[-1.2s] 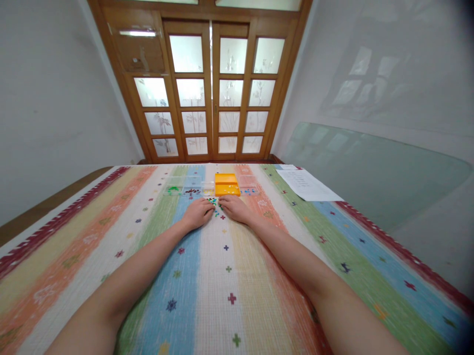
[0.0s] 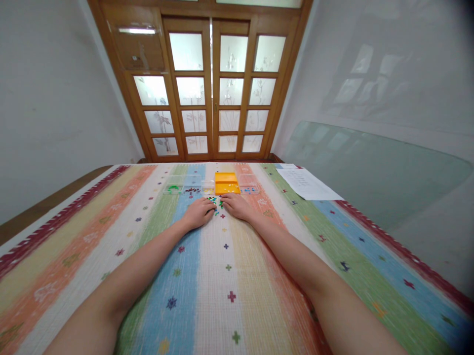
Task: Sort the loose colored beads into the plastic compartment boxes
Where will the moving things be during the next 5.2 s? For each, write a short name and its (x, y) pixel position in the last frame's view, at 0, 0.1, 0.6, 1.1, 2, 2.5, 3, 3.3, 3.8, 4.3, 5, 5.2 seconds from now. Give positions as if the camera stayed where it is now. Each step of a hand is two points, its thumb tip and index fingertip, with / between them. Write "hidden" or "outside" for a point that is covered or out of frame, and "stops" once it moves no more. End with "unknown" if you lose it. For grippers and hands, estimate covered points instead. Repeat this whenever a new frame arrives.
left hand: (215, 211)/(219, 210) (214, 211)/(219, 210) (215, 211)/(219, 210) (215, 212)/(220, 210) (222, 216)/(225, 207) (225, 216)/(228, 207) (222, 212)/(226, 206) (217, 207)/(222, 201) (175, 184)/(179, 180) (174, 187)/(178, 184) (197, 203)/(203, 202) (197, 202)/(203, 202)
right hand: (223, 204)/(218, 203) (223, 204)/(219, 203) (225, 201)/(225, 204) (227, 201)/(226, 204) (231, 195)/(228, 188) (232, 196)/(229, 197) stops

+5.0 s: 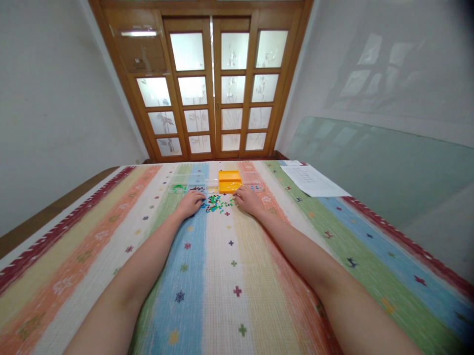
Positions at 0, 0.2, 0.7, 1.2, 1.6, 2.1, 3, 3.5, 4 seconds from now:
left hand: (202, 201)/(208, 201) (202, 200)/(208, 200) (202, 200)/(209, 199) (202, 199)/(210, 197) (216, 206)/(224, 201) (206, 201)/(212, 199) (211, 208)/(212, 206) (210, 205)/(211, 206) (204, 195)/(205, 197)
right hand: (237, 197)/(234, 198) (237, 196)/(234, 198) (236, 196)/(233, 198) (236, 196)/(233, 198) (236, 197)/(233, 198) (225, 208)/(220, 204) (231, 202)/(228, 202) (240, 193)/(238, 193) (255, 186)/(253, 182)

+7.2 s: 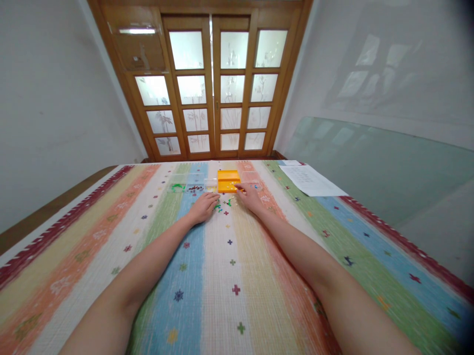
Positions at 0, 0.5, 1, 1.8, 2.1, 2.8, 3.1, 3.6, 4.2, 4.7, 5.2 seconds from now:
left hand: (217, 202)/(222, 198) (178, 183)/(181, 180) unknown
right hand: (239, 192)/(234, 187) (226, 203)/(222, 203) (224, 210)/(221, 210) (205, 218)/(199, 214) (207, 220)/(201, 216) (212, 206)/(207, 204) (218, 198)/(212, 197) (250, 182)/(246, 182) (208, 212)/(200, 209) stops

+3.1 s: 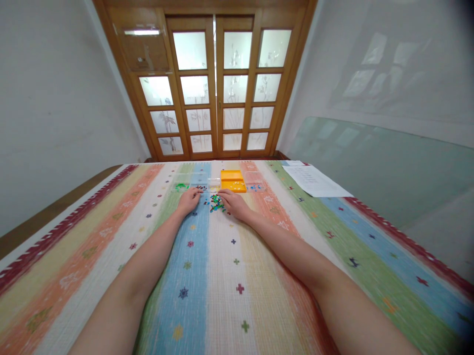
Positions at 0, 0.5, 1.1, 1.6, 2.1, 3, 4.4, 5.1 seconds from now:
left hand: (199, 194)/(204, 193) (200, 195)/(204, 194) (200, 195)/(205, 195) (201, 196)/(206, 196) (202, 196)/(206, 197) (206, 203)/(208, 203) (204, 199)/(208, 198) (203, 199)/(209, 195)
right hand: (221, 198)/(215, 196) (254, 182)/(250, 181) (211, 211)/(204, 209) (210, 212)/(205, 209) (210, 212)/(205, 207) (227, 192)/(222, 187) (223, 198)/(220, 193) (223, 198)/(220, 194)

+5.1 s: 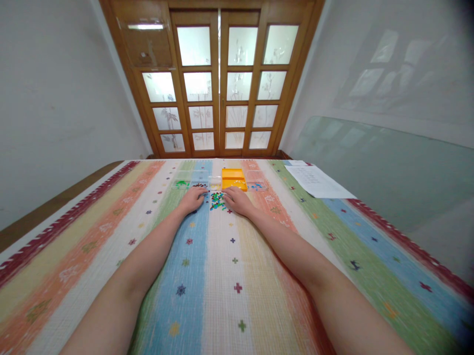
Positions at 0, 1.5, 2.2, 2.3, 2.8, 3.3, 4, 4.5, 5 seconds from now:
left hand: (204, 197)/(210, 193) (210, 193)/(215, 192) (195, 184)/(200, 181) (196, 185)/(200, 181) (209, 199)/(212, 197) (210, 199)/(215, 197) (213, 200)/(218, 200) (223, 210)/(227, 201) (216, 203)/(220, 195)
right hand: (224, 197)/(220, 192) (224, 197)/(221, 194) (224, 198)/(221, 196) (223, 198)/(221, 196) (223, 198)/(221, 197) (223, 198)/(221, 198) (223, 198)/(221, 198) (233, 190)/(231, 194) (225, 201)/(218, 198)

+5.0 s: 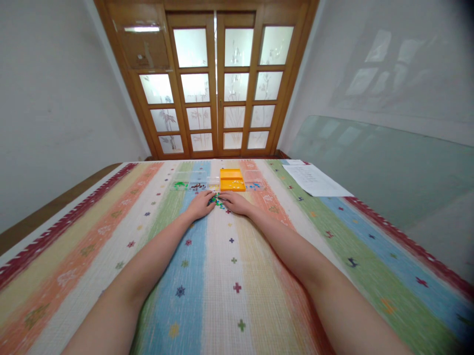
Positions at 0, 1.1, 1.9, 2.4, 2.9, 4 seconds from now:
left hand: (215, 204)/(218, 195) (215, 203)/(219, 192) (214, 202)/(218, 200) (208, 200)/(214, 196) (213, 204)/(217, 195) (230, 215)/(233, 201)
right hand: (223, 201)/(216, 198) (228, 192)/(223, 193) (230, 189)/(226, 192) (220, 210)/(213, 200) (218, 205)/(217, 200) (237, 196)/(235, 197)

